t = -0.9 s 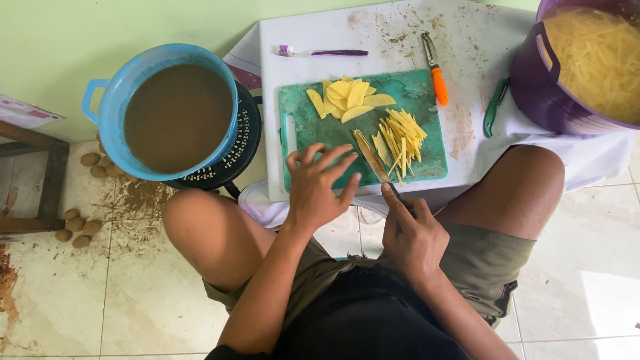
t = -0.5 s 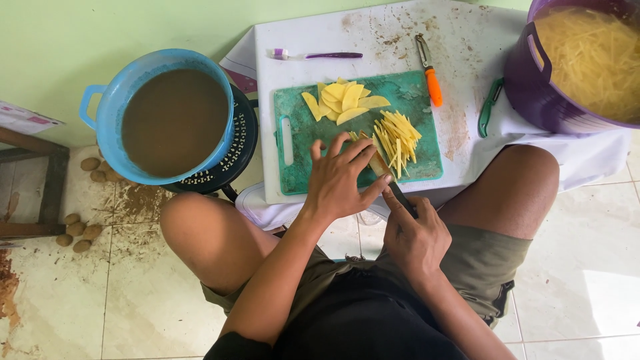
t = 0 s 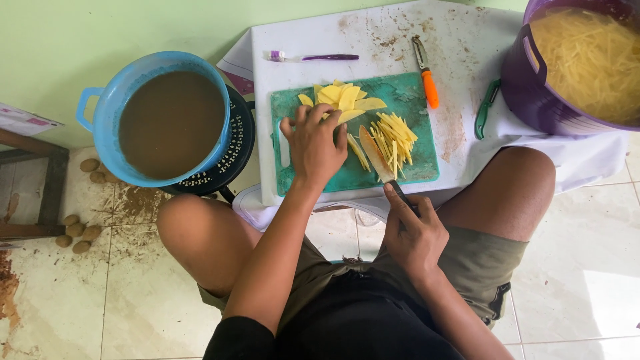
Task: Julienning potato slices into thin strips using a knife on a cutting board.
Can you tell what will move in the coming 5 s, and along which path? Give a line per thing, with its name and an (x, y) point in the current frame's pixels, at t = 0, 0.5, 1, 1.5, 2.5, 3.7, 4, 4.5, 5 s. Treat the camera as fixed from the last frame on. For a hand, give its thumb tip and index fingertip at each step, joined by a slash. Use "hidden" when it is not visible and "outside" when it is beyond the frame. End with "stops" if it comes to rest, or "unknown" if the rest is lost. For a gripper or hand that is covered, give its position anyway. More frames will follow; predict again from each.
black-handled kitchen knife: (386, 174) (391, 171) (371, 176) (348, 182) (335, 185) (335, 182) stops
left hand: (342, 123)/(340, 114) (345, 125)/(346, 121) (318, 161)/(326, 163) (315, 170)/(319, 171) (314, 170)/(320, 164) (316, 168)/(320, 167) stops
right hand: (401, 203)/(384, 185) (403, 204)/(393, 184) (386, 205)/(381, 181) (365, 211)/(357, 187) (346, 217)/(339, 190) stops

